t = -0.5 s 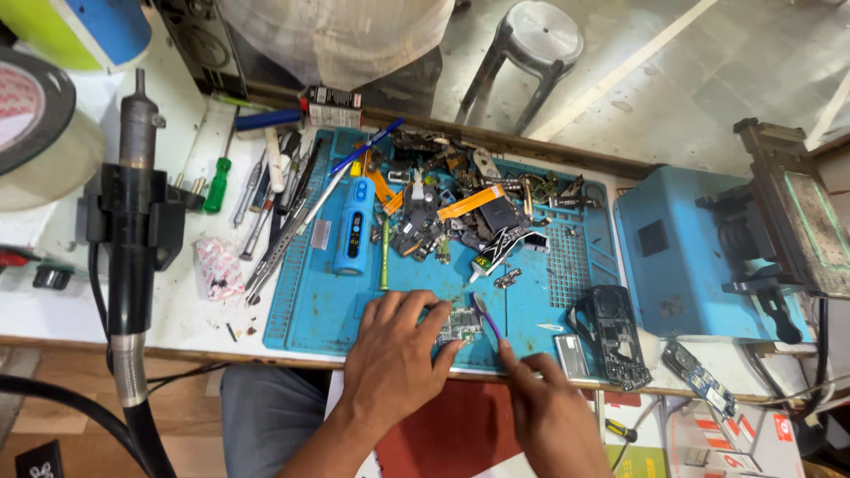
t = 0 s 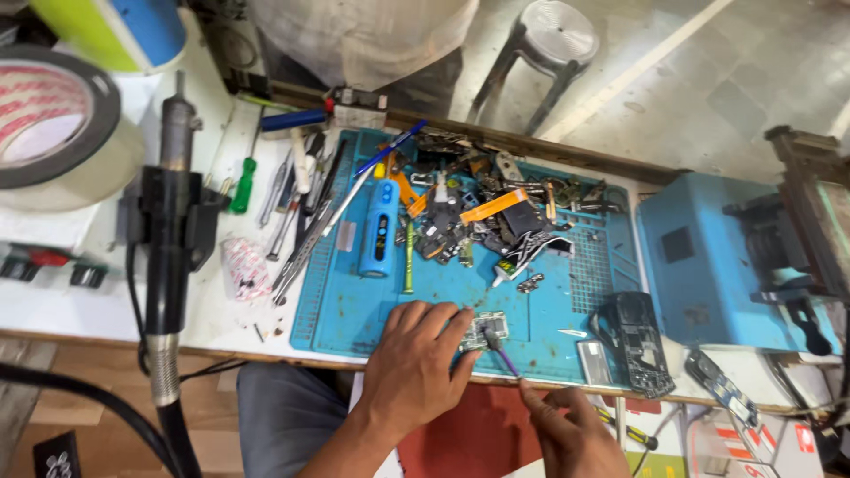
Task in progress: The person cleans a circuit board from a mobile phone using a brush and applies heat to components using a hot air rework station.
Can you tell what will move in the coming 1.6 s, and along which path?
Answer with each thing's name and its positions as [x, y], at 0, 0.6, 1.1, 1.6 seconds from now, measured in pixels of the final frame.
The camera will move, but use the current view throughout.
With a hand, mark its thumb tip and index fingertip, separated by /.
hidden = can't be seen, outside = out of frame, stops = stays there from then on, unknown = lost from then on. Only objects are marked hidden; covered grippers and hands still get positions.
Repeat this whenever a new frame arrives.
purple toothbrush: [506, 360] [491, 348] [489, 345] [500, 340]
left hand: [477, 352]/[469, 308] [465, 357]/[464, 333] [467, 358]/[461, 346] [469, 357]/[452, 311]

